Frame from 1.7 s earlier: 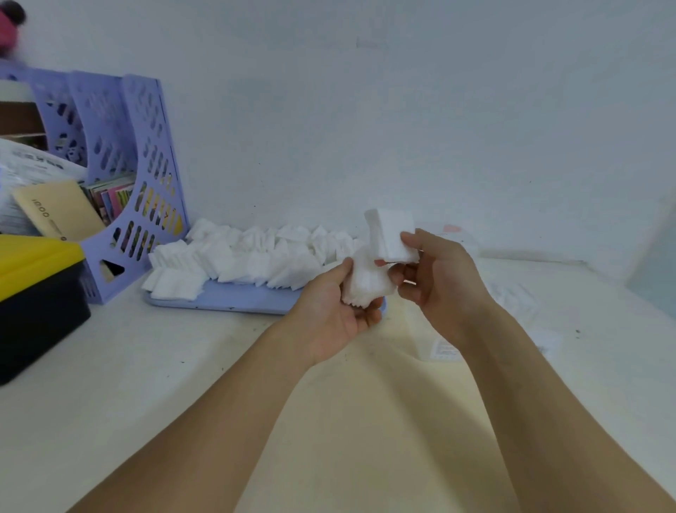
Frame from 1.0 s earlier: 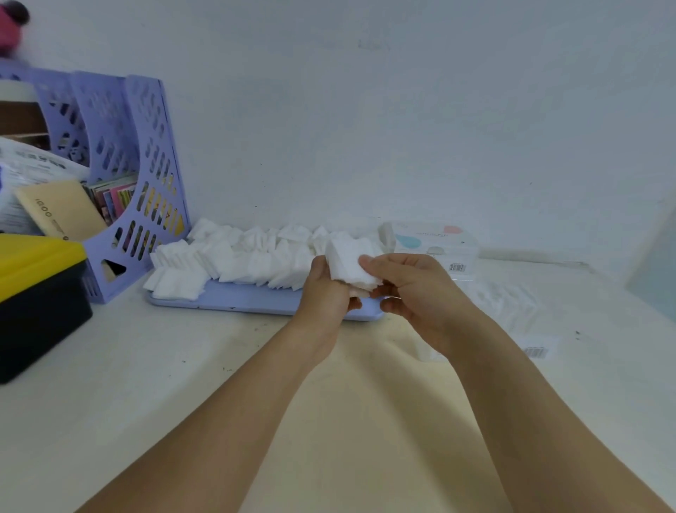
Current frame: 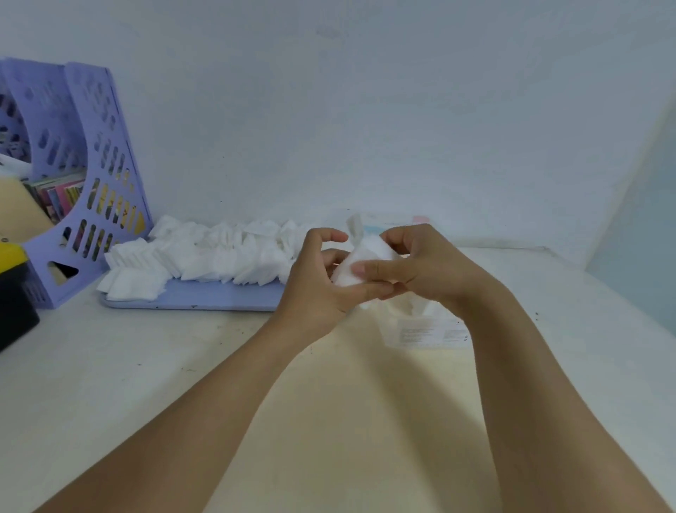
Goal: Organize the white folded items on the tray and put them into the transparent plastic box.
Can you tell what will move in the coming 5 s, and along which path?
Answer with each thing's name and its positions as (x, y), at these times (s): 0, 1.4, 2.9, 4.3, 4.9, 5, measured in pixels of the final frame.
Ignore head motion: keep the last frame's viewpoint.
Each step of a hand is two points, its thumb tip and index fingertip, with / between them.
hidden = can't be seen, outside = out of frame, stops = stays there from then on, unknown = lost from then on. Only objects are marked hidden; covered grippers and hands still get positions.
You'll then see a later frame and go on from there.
stack of white folded pads: (133, 283) (133, 283) (133, 283) (129, 275) (118, 271) (120, 266)
left hand: (393, 289)/(344, 237) (395, 326)/(384, 302) (397, 328)/(387, 294) (128, 287)/(118, 274) (126, 280)/(125, 266) (132, 271)/(122, 252)
right hand: (357, 266)/(366, 262) (399, 289)/(392, 281) (378, 275)/(383, 267) (154, 297)/(152, 284) (123, 284)/(121, 285) (128, 278)/(128, 274)

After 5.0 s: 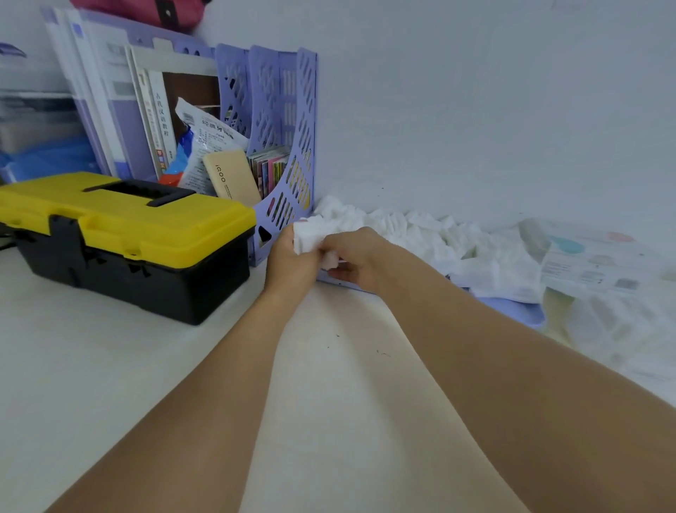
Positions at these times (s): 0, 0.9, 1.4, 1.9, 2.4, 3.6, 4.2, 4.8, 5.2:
stack of white folded pads: (313, 239) (577, 293) (596, 290) (616, 297) (626, 286) (606, 299) (603, 311) (630, 305) (615, 301)
left hand: (323, 246)/(317, 227) (555, 284)/(556, 278) (552, 259)/(567, 268) (572, 268)/(589, 276) (574, 285)/(586, 288) (571, 285)/(592, 272) (552, 281)/(572, 274) (573, 283)/(598, 281) (557, 279)/(580, 272)
right hand: (322, 252)/(322, 248) (577, 292)/(598, 266) (591, 286)/(589, 292) (611, 279)/(616, 252) (633, 271)/(627, 258) (597, 284)/(596, 277) (579, 313)/(568, 272) (613, 297)/(605, 292) (597, 299)/(604, 285)

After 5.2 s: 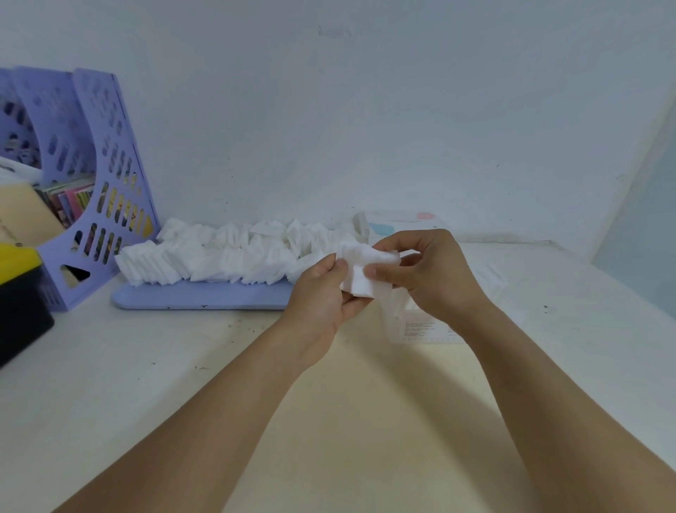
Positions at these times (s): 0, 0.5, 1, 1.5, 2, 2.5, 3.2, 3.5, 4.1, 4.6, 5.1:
stack of white folded pads: (367, 271) (367, 267) (374, 273) (375, 276) (372, 282) (382, 266) (402, 269) hidden hidden hidden hidden
left hand: (344, 261)/(361, 252) (353, 262)/(367, 248) (353, 258)/(370, 256) (356, 266)/(383, 263) (359, 237)/(393, 250) (380, 271)/(357, 242) (414, 318)/(378, 263) (413, 317)/(397, 295) (415, 315)/(398, 308) (415, 316)/(399, 310) (416, 316)/(403, 301)
right hand: (369, 271)/(373, 259) (378, 262)/(374, 258) (377, 268)/(374, 262) (375, 270)/(372, 266) (370, 233)/(359, 216) (371, 268)/(373, 265) (395, 248)/(408, 265) (392, 278)/(419, 273) (402, 291)/(418, 277) (397, 296)/(420, 296) (407, 249)/(414, 272)

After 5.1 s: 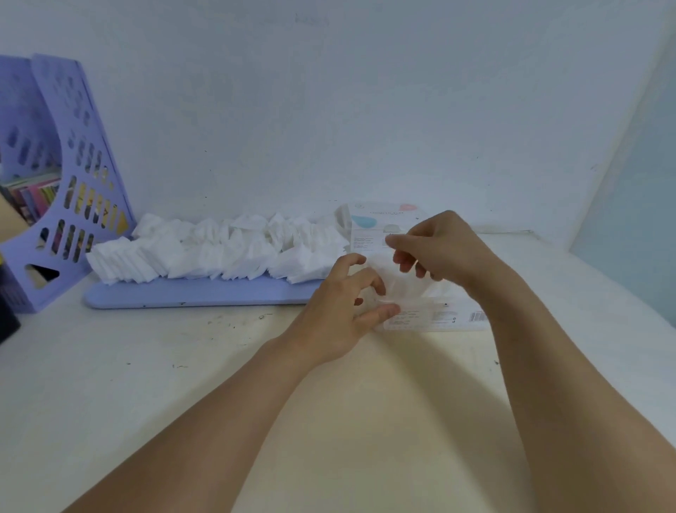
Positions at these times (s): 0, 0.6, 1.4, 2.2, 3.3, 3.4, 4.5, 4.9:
stack of white folded pads: hidden hidden (316, 264) (286, 238) (278, 250) (282, 243) (357, 272) (355, 258)
left hand: (397, 306)/(385, 292) (371, 306)/(368, 269) (312, 288)/(319, 276) (281, 233)/(284, 230) (281, 252)/(269, 240) (284, 249)/(276, 240) (349, 240)/(371, 251) (353, 229)/(379, 235)
right hand: (388, 240)/(395, 263) (386, 266)/(389, 288) (332, 255)/(344, 261) (304, 228)/(309, 221) (347, 217)/(351, 201) (346, 205)/(345, 190) (363, 252)/(358, 241) (350, 214)/(356, 181)

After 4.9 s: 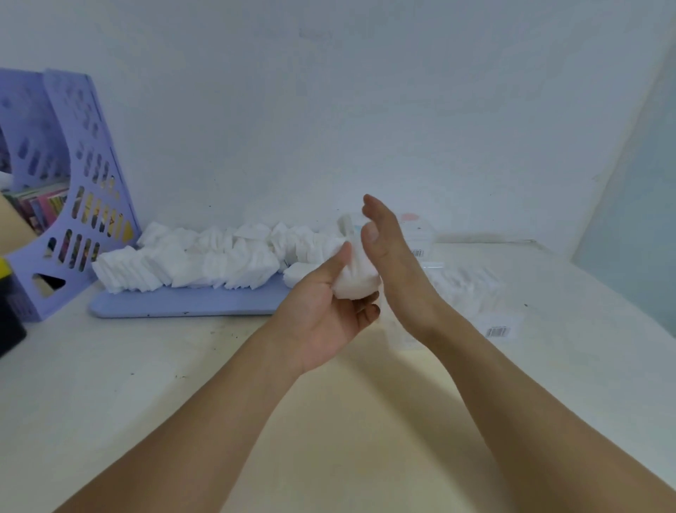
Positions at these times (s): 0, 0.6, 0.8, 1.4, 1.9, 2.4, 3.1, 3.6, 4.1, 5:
stack of white folded pads: (357, 271) (355, 253) (356, 256) (352, 289) (480, 274) hidden hidden hidden hidden hidden
stack of white folded pads: (299, 274) (299, 274) (299, 274) (299, 274) (299, 274) (299, 274) (299, 274) (299, 274) (293, 287) (178, 261)
left hand: (355, 242)/(381, 248) (338, 236)/(383, 249) (342, 238)/(382, 248) (374, 311)/(385, 289) (428, 345)/(426, 308) (398, 322)/(394, 318) (401, 324)/(395, 319) (239, 277)/(243, 271) (265, 281)/(253, 274) (202, 268)/(196, 261)
right hand: (352, 229)/(358, 194) (322, 291)/(343, 203) (319, 300)/(337, 208) (370, 299)/(331, 255) (477, 254)/(495, 249) (468, 309)/(486, 292) (437, 289)/(495, 311) (308, 252)/(316, 257) (300, 289)/(313, 279) (249, 261)/(269, 266)

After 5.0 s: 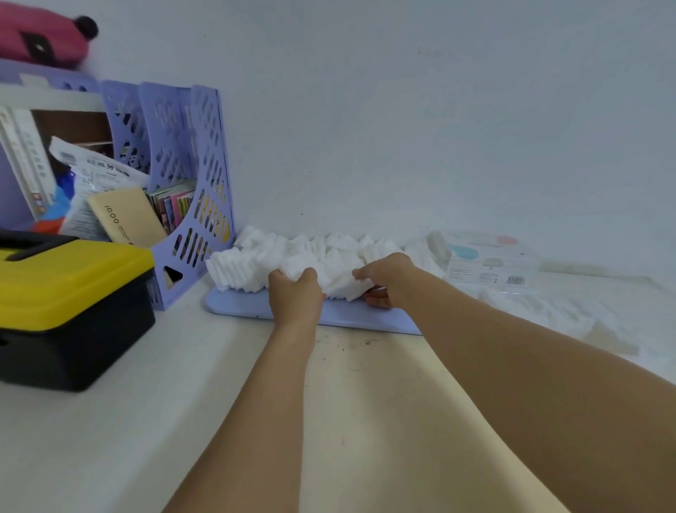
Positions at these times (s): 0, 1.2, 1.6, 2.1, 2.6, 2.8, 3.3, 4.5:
stack of white folded pads: (299, 268) (453, 300) (453, 299) (447, 296) (447, 295) (448, 293) (443, 287) (428, 294)
left hand: (307, 275)/(298, 267) (432, 280)/(441, 276) (420, 276)/(448, 274) (429, 268)/(434, 269) (422, 264)/(449, 273) (421, 265)/(459, 277) (431, 262)/(467, 279) (379, 248)/(433, 267)
right hand: (348, 272)/(367, 279) (467, 307)/(456, 253) (463, 300)/(463, 243) (453, 302)/(460, 244) (453, 299)/(450, 256) (441, 308)/(456, 236) (427, 310)/(442, 242) (433, 317)/(414, 281)

